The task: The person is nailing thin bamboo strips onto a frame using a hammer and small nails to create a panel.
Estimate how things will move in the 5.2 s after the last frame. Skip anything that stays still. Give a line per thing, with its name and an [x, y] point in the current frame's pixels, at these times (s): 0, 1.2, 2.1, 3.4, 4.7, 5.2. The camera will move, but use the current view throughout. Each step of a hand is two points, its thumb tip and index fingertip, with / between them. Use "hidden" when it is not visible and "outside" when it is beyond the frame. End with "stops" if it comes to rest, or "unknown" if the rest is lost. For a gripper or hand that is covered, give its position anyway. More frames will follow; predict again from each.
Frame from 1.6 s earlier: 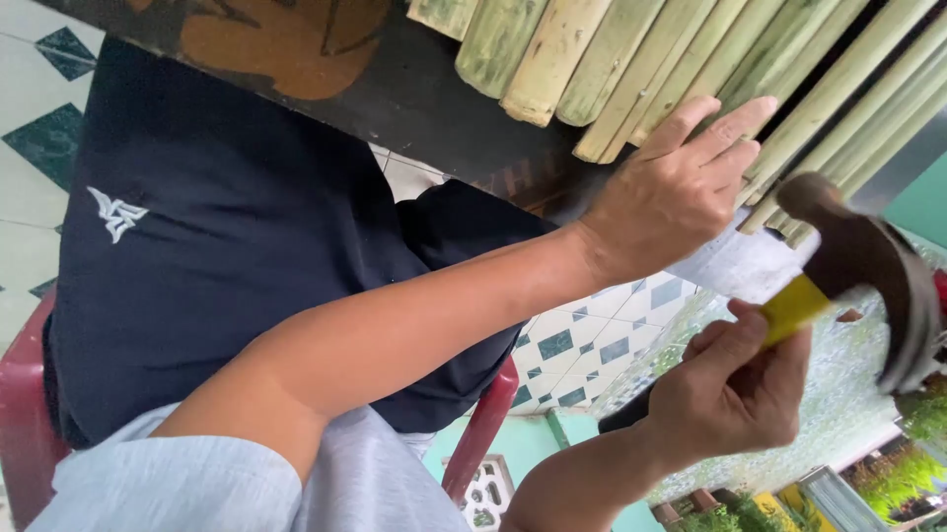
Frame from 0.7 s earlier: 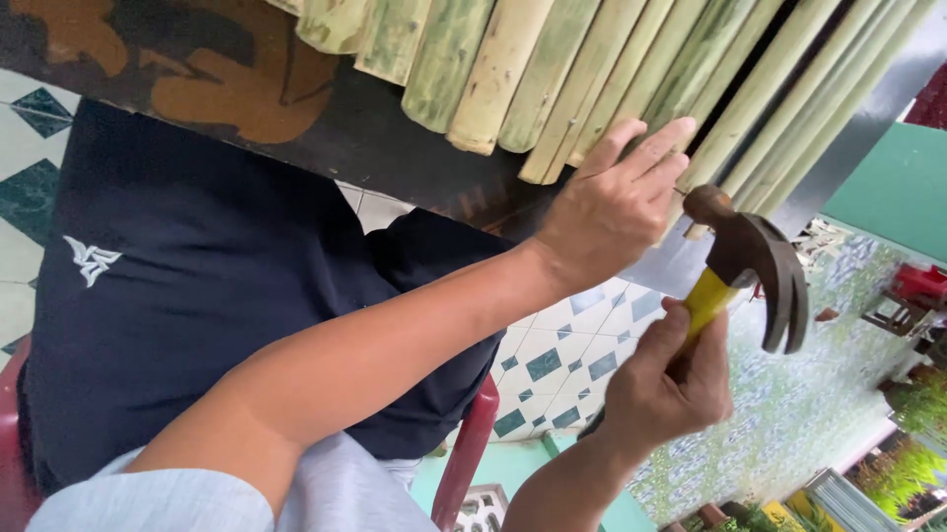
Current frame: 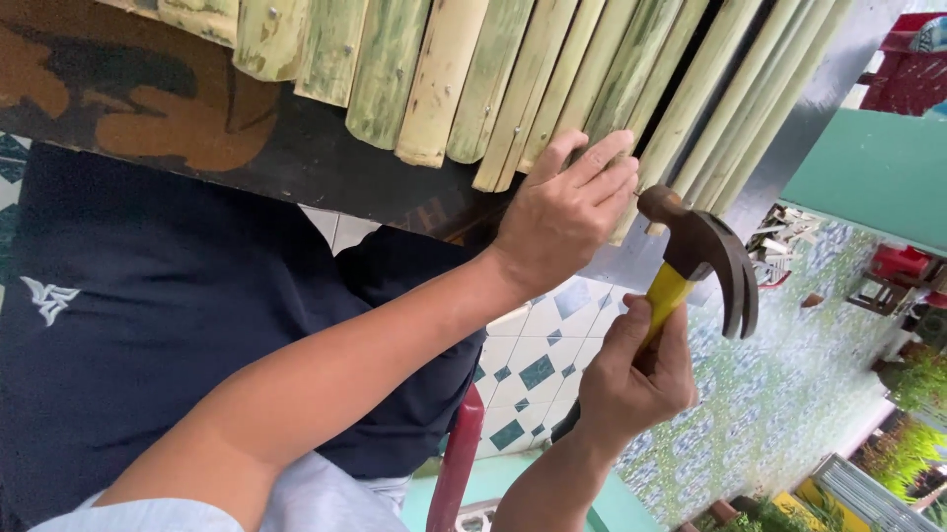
claw hammer with yellow and black handle: [666, 293] [659, 292] [660, 289] [659, 288] [669, 295] [647, 283]
right hand: [646, 304]/[636, 297] [638, 300]/[634, 287] [644, 299]/[630, 289] [636, 298]/[634, 286] [652, 301]/[633, 295] [623, 292]/[617, 284]

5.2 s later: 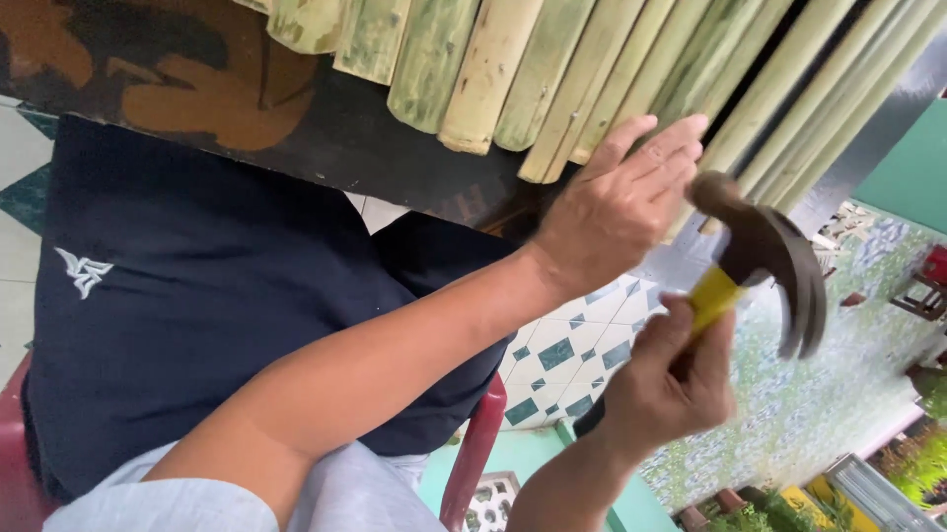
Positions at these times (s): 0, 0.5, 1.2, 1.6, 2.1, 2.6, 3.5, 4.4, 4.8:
claw hammer with yellow and black handle: [712, 299] [746, 318] [724, 310] [715, 304] [715, 303] [721, 311] [716, 303] [712, 297] [727, 303]
left hand: [674, 179]/[701, 164] [668, 175]/[701, 152] [674, 171]/[698, 151] [675, 177]/[699, 157] [679, 171]/[697, 152] [672, 158]/[688, 160] stops
right hand: [683, 305]/[676, 296] [723, 322]/[700, 314] [701, 314]/[671, 312] [692, 308]/[675, 301] [693, 309]/[692, 289] [698, 318]/[671, 313] [690, 311]/[668, 311] [690, 303]/[667, 299] [701, 308]/[677, 308]

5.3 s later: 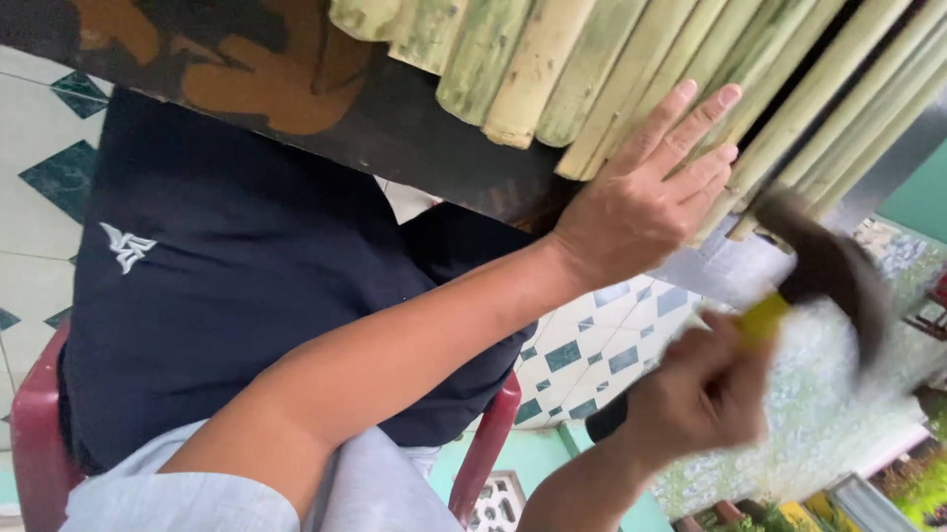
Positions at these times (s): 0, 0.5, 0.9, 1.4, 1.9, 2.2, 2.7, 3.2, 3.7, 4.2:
claw hammer with yellow and black handle: [761, 319] [770, 327] [772, 329] [762, 310] [740, 307] [753, 310] [778, 330] [748, 303] [762, 325] [741, 307]
left hand: [710, 169]/[729, 154] [710, 169]/[729, 156] [705, 166]/[727, 151] [709, 171]/[731, 155] [706, 176]/[728, 155] [708, 172]/[727, 155] [713, 165]/[730, 151] [712, 174]/[735, 155] [712, 174]/[732, 159] [689, 164]/[695, 182]
right hand: [734, 327]/[706, 312] [749, 328]/[714, 325] [747, 331]/[721, 321] [735, 318]/[716, 313] [717, 319]/[691, 312] [729, 314]/[700, 305] [757, 333]/[724, 325] [724, 308]/[696, 309] [740, 326]/[711, 320] [719, 311]/[693, 310]

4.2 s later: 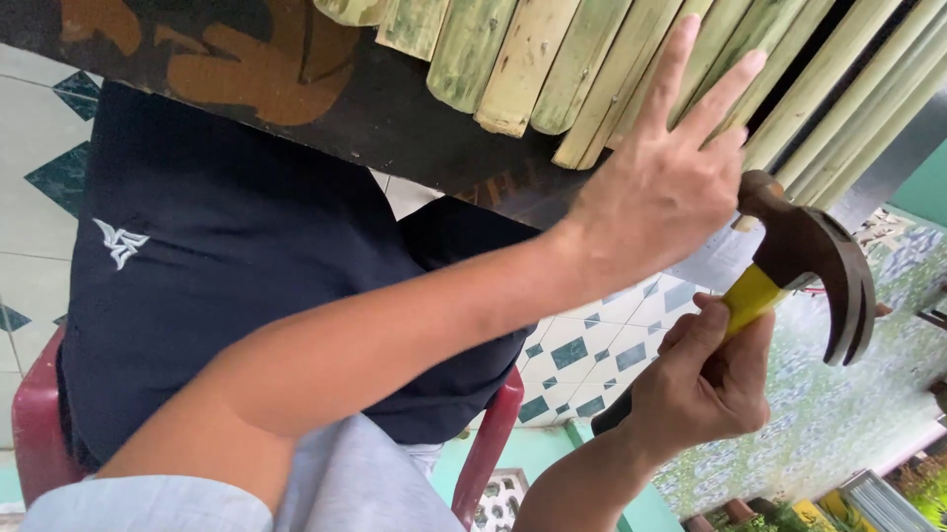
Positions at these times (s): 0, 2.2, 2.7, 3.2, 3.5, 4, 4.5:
claw hammer with yellow and black handle: [747, 297] [677, 308] [680, 294] [683, 297] [680, 300] stops
right hand: [724, 302]/[697, 301] [658, 319]/[660, 303] [662, 304]/[656, 293] [663, 310]/[673, 291] [659, 311]/[674, 292] [655, 310]/[653, 296] [654, 307]/[655, 293]

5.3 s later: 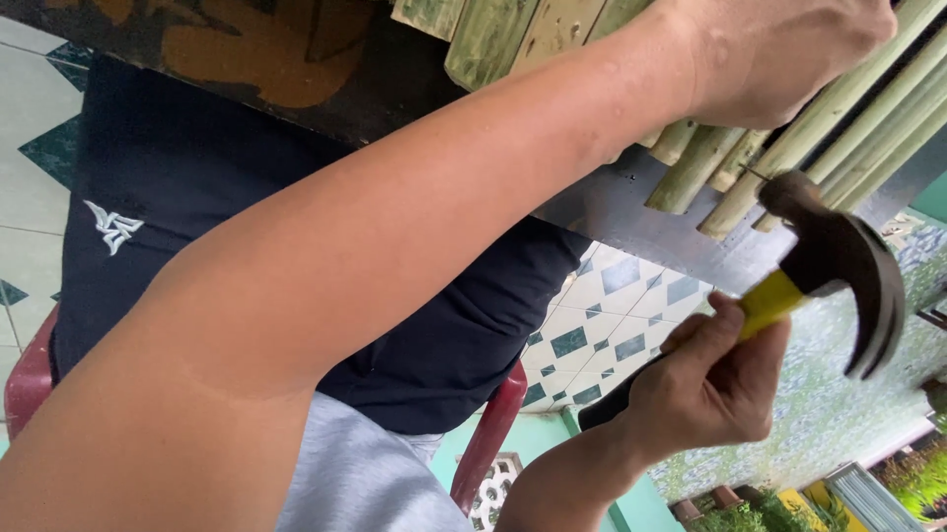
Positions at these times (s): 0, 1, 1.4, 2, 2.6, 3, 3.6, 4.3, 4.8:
claw hammer with yellow and black handle: [767, 301] [810, 346] [819, 347] [758, 285] [689, 319] [473, 357] [427, 370] stops
left hand: [798, 28]/[817, 58] [806, 24]/[812, 64] [807, 22]/[825, 55] [798, 11]/[792, 55] [796, 4]/[793, 47] unknown
right hand: [740, 311]/[717, 310] [774, 337]/[755, 332] [784, 342]/[757, 328] [739, 298]/[707, 305] [675, 331]/[671, 314] [479, 383]/[494, 342] [499, 407]/[485, 397] [774, 236]/[758, 207] [784, 238]/[781, 256]

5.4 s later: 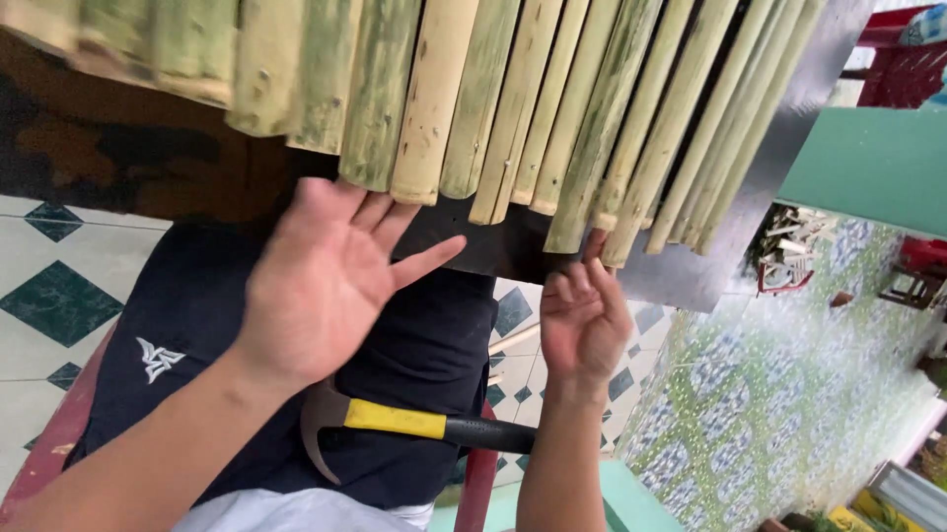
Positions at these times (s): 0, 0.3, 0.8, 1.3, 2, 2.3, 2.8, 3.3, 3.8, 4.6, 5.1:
panel of bamboo strips: [515, 103] [518, 110] [534, 120] [524, 108] [519, 107] [513, 110] [502, 105] stops
small metal nail: hidden hidden hidden hidden hidden hidden [466, 259] [471, 267] [475, 276] [627, 239] [611, 219]
left hand: [324, 197]/[400, 163] [312, 163]/[414, 148] [341, 199]/[408, 173] [342, 207]/[404, 170] [346, 211]/[413, 181] [342, 213]/[397, 163] [368, 286]/[356, 207] [438, 96]/outside [419, 79]/outside [461, 63]/outside [625, 102]/[651, 67]
right hand: [593, 266]/[605, 236] [561, 242]/[567, 241] [574, 219]/[565, 234] [533, 239]/[545, 216] [496, 268]/[481, 247] [491, 274]/[474, 255] [476, 288]/[464, 271] [482, 282]/[460, 261] [474, 269]/[475, 266] [630, 247]/[636, 233] [624, 222]/[623, 217]

